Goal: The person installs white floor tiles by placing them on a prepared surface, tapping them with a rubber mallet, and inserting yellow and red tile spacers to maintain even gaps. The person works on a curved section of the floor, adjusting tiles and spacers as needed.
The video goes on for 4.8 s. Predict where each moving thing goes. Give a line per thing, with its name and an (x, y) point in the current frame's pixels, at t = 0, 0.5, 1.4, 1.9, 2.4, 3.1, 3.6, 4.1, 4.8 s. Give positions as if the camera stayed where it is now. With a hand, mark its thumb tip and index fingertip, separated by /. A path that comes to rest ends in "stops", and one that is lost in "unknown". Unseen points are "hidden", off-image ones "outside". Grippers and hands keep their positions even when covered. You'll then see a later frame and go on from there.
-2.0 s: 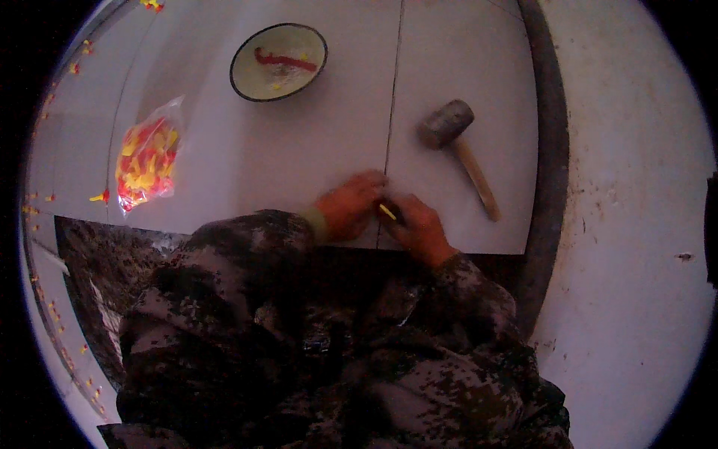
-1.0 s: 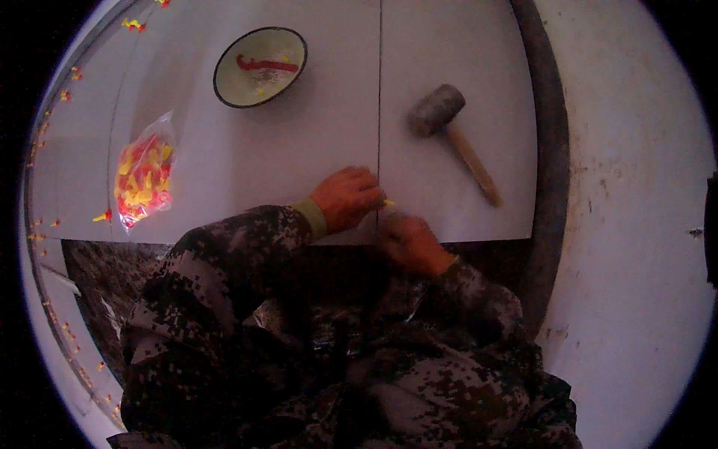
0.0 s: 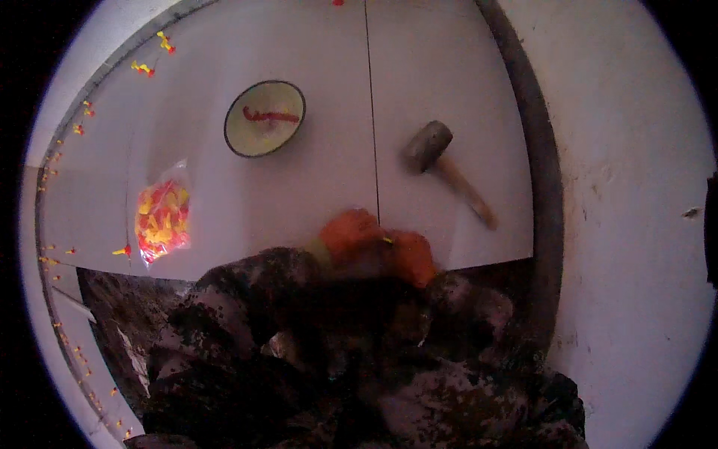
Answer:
right hand: (380, 251)/(383, 239) (387, 239)/(386, 230) stops

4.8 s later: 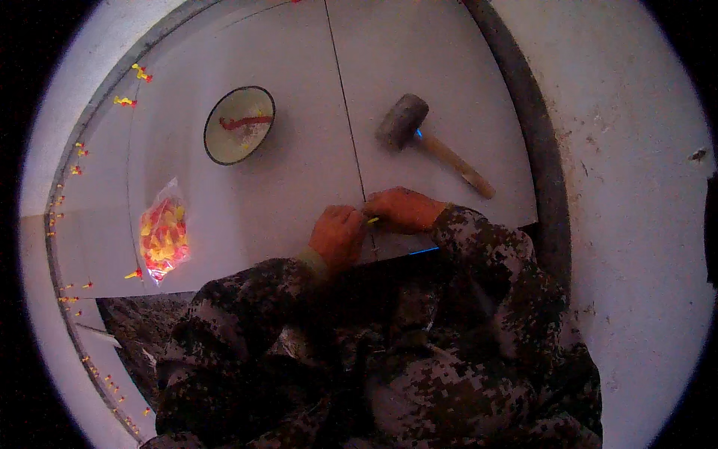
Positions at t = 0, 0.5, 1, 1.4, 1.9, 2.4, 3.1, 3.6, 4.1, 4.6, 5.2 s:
rubber mallet with wooden handle: (425, 140) (425, 140) (425, 140) (425, 140) (425, 140) (425, 140) (425, 140) (425, 141) (436, 80) (446, 78) (456, 138)
yellow and red tile spacer: (371, 220) (373, 219) (375, 221) (377, 223) (379, 225) (377, 219) (378, 229) (368, 237) stops
left hand: (361, 230)/(361, 222) (360, 235)/(361, 224) (363, 235)/(363, 224) (369, 239)/(372, 226) (379, 237)/(376, 231) (373, 237)/(374, 225) (367, 243)/(366, 229) (288, 227)/(286, 217) (235, 159)/(231, 157) (151, 247)/(154, 252) (211, 234)/(210, 231)
right hand: (377, 224)/(370, 217) (380, 224)/(381, 213) (378, 227)/(368, 215) (386, 221)/(374, 218) (395, 225)/(378, 221) (392, 222)/(377, 212) (389, 231)/(380, 222) (444, 157)/(440, 139) (446, 95)/(443, 78) (453, 90)/(458, 80) (474, 158)/(481, 144)

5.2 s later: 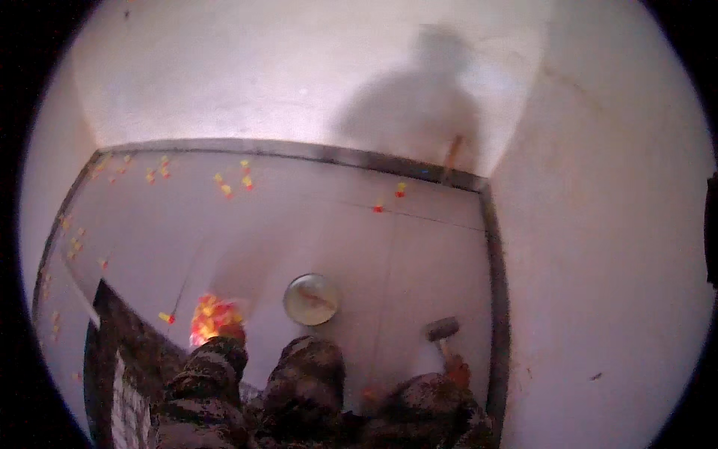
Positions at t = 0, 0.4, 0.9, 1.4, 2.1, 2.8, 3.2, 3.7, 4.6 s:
rubber mallet with wooden handle: (445, 347) (450, 363) (454, 351) (457, 343) (457, 343) hidden hidden hidden hidden
yellow and red tile spacer: hidden hidden hidden (208, 301) (420, 291) (426, 270) (405, 229) (399, 229) (399, 226)
left hand: (255, 332)/(254, 329) (241, 330)/(239, 327) (233, 328)/(231, 324) (212, 305)/(209, 303) (399, 284)/(392, 275) (399, 258)/(400, 241) (390, 265)/(396, 250) (390, 257)/(389, 243) (395, 235)/(393, 222)
right hand: (453, 362)/(461, 353) (450, 381)/(459, 377) (454, 380)/(461, 378) (472, 358)/(478, 356) (417, 289)/(419, 292) (423, 266)/(428, 269) (402, 228)/(407, 227) stops

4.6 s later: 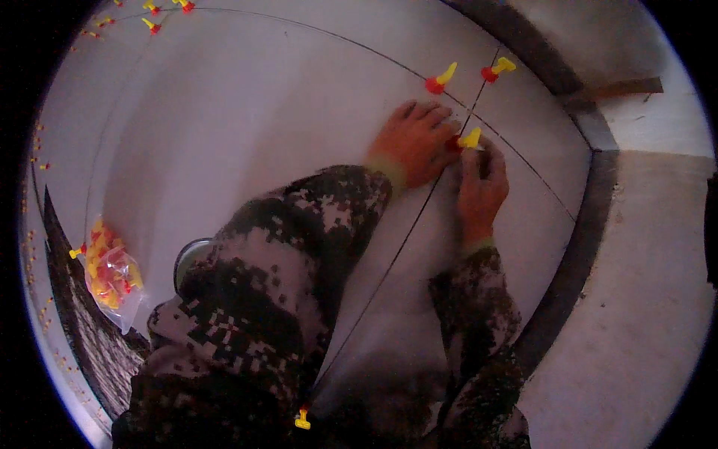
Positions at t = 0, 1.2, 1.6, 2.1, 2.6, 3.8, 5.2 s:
yellow and red tile spacer: (463, 140) (465, 140) (463, 139) (466, 135) (469, 135) (470, 130) (490, 138)
left hand: (448, 153)/(456, 125) (456, 150)/(460, 128) (454, 148)/(459, 129) (452, 146)/(457, 124) (465, 124)/(464, 113) (412, 169)/(415, 157) (484, 131)/(485, 126)
right hand: (470, 151)/(479, 139) (469, 137)/(474, 131) (471, 133)/(476, 136) (467, 137)/(473, 132) (466, 134)/(474, 125) (457, 135)/(472, 126) (467, 160)/(477, 151)

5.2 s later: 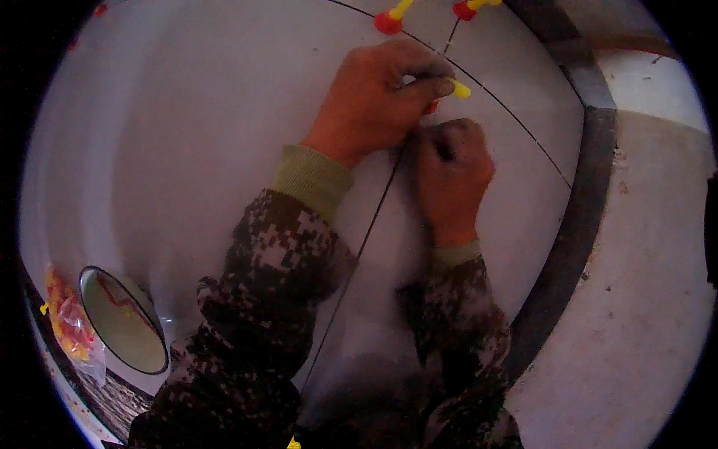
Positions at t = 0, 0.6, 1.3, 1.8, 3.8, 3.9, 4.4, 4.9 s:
yellow and red tile spacer: (448, 94) (460, 97) (446, 92) (455, 93) hidden (432, 100) (425, 106) (425, 106)
left hand: (438, 86)/(440, 79) (447, 88)/(446, 79) (429, 91)/(429, 79) (451, 98)/(444, 82) (439, 101)/(437, 73) (434, 105)/(431, 78) (286, 234)/(276, 196) (167, 392)/(155, 378)
right hand: (418, 127)/(432, 114) (439, 112)/(446, 95) (420, 108)/(433, 93) (438, 114)/(429, 78) (423, 112)/(451, 85) (408, 135)/(442, 106) (298, 242)/(322, 193) (324, 288)/(357, 256)

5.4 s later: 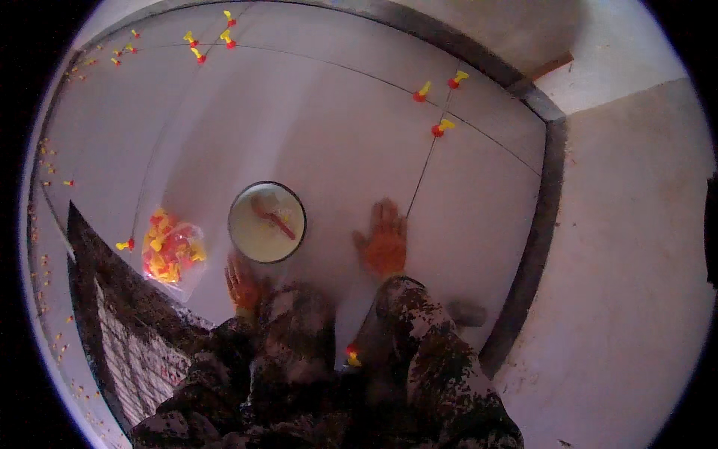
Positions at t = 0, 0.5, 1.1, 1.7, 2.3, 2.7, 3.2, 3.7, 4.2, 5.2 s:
rubber mallet with wooden handle: (466, 315) (466, 315) (461, 323) (409, 331) (439, 354) (423, 382) (418, 381) (410, 382) (404, 376) (398, 377)
left hand: (262, 272)/(241, 253) (284, 302)/(283, 272) (406, 288)/(421, 259) (338, 294)/(351, 271) (324, 297)/(336, 272) (328, 299)/(340, 271) (331, 320)/(348, 294) (337, 360)/(345, 352) (339, 356)/(344, 351) (362, 298)/(364, 293)
right hand: (358, 233)/(381, 204) (397, 260)/(413, 236) (445, 338)/(456, 337) (409, 352)/(417, 349) (435, 373)/(443, 369) (426, 396)/(438, 393) (420, 394)/(431, 392) (410, 394)/(419, 391) (406, 390)/(418, 387) (400, 391)/(413, 387)

